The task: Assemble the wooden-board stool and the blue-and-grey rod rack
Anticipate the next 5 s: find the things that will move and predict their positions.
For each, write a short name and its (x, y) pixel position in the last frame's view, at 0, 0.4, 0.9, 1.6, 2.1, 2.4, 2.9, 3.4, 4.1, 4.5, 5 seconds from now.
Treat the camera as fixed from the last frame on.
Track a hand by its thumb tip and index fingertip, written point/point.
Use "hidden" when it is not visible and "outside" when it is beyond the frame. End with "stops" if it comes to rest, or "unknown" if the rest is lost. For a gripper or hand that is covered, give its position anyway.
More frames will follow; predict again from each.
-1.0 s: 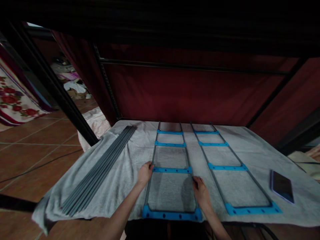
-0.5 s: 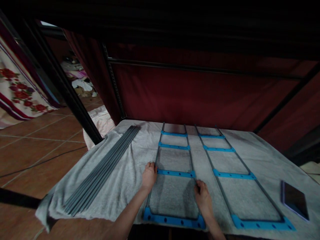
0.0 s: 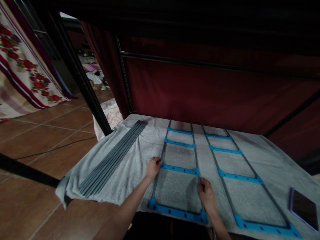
blue-and-grey ladder-shaped rack frame: (181, 155) (180, 157) (181, 158) (183, 160) (181, 159) (189, 151) (203, 163) (195, 168) (200, 159) (198, 166) (202, 182)
left hand: (160, 162)/(161, 163) (161, 163)/(161, 165) (168, 162)/(167, 165) (170, 163)/(168, 165) (172, 168)/(170, 167) (171, 151)/(175, 153) (156, 160)/(166, 179) (155, 165)/(163, 184) (159, 161)/(168, 174) (154, 153)/(159, 160) (158, 159)/(164, 166)
right hand: (201, 185)/(200, 180) (186, 177)/(184, 170) (168, 173)/(165, 175) (169, 170)/(167, 171) (173, 175)/(171, 176) (181, 187)/(179, 185) (186, 211)/(183, 217) (184, 216)/(182, 230) (187, 207)/(185, 219) (187, 217)/(182, 219) (180, 223)/(175, 239)

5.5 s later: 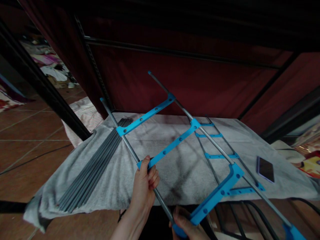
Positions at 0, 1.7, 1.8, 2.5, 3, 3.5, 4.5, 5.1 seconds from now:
blue-and-grey ladder-shaped rack frame: (188, 168) (181, 178) (180, 182) (182, 165) (176, 136) (166, 143) (157, 142) (157, 142)
right hand: (176, 209)/(171, 225) (205, 179)/(201, 178) (204, 183)/(199, 181) (197, 163)/(206, 173) (195, 127)/(197, 132) (179, 142)/(179, 145) (207, 157)/(206, 151) (203, 158)/(200, 152)

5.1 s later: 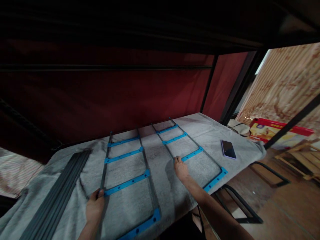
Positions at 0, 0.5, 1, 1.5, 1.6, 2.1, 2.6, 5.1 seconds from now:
blue-and-grey ladder-shaped rack frame: (126, 169) (123, 169) (122, 171) (122, 172) (122, 172) (122, 172) (122, 172) (98, 189)
grey metal rod: hidden hidden hidden hidden hidden (46, 230) (136, 195) (221, 163)
left hand: (103, 190)/(102, 190) (97, 192)/(98, 190) (97, 198)/(97, 192) (45, 238)/(54, 230) (50, 234)/(57, 228) (55, 226)/(59, 219) (124, 215)/(130, 204) (85, 183)/(88, 179)
right hand: (178, 164)/(175, 159) (177, 163)/(176, 158) (168, 181)/(166, 173) (167, 179)/(166, 171) (167, 179)/(167, 171) (168, 179)/(167, 171) (157, 178)/(154, 178) (200, 164)/(203, 174)

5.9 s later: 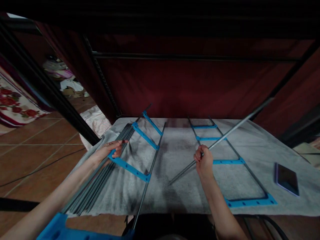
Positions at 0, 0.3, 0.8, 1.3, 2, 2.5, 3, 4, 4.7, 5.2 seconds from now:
blue-and-grey ladder-shaped rack frame: (138, 152) (146, 144) (148, 148) (146, 150) stops
blue-and-grey ladder-shaped rack frame: (218, 150) (218, 150) (218, 150) (218, 150) (218, 150) (214, 147) (227, 144) (198, 167) (196, 168) (198, 171)
grey metal rod: (213, 146) (187, 160) (180, 155) (176, 155) (173, 160) stops
left hand: (123, 143)/(127, 142) (127, 141)/(132, 138) (134, 151)/(133, 152) (129, 153)/(129, 151) (132, 154)/(129, 154) (146, 151)/(144, 148) (176, 138)/(177, 131) (187, 153)/(185, 147) (185, 155)/(183, 150) (187, 157)/(185, 152)
right hand: (202, 147)/(201, 150) (185, 151)/(186, 152) (177, 153)/(178, 154) (174, 158)/(175, 151) (233, 170)/(236, 164) (246, 164)/(244, 165) (274, 161)/(275, 162) (240, 182)/(227, 162) (197, 159)/(191, 152) (200, 160)/(192, 153)

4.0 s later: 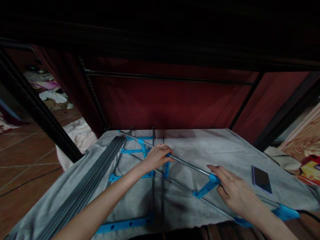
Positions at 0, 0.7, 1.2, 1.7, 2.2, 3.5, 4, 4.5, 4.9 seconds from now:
blue-and-grey ladder-shaped rack frame: (185, 175) (184, 177) (185, 178) (187, 185) (194, 198) outside (200, 223) (193, 190) (192, 166)
left hand: (175, 162)/(173, 156) (172, 164)/(171, 159) (175, 165)/(172, 161) (180, 175)/(176, 171) (177, 187)/(172, 180) (170, 237)/outside (175, 220)/(173, 213) (174, 169)/(176, 154) (149, 156)/(151, 156)
right hand: (220, 184)/(208, 167) (183, 166)/(178, 161) (185, 167)/(179, 162) (191, 177)/(184, 172) (198, 192)/(192, 186) outside (194, 224)/(196, 227) (198, 171)/(201, 180) (210, 143)/(208, 149)

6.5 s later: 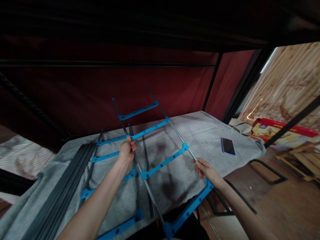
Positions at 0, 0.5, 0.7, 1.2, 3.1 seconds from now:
blue-and-grey ladder-shaped rack frame: (157, 145) (176, 145) (180, 143) (181, 142) (174, 147)
grey metal rod: (147, 167) (147, 167) (147, 167) (147, 167) (183, 124)
left hand: (131, 137)/(130, 140) (146, 161)/(145, 160) (138, 173)/(138, 172) (136, 185)/(137, 183) unknown
right hand: (195, 161)/(192, 164) (205, 163)/(202, 164) (208, 159)/(205, 161) (207, 155)/(206, 153) (163, 139)/(167, 147)

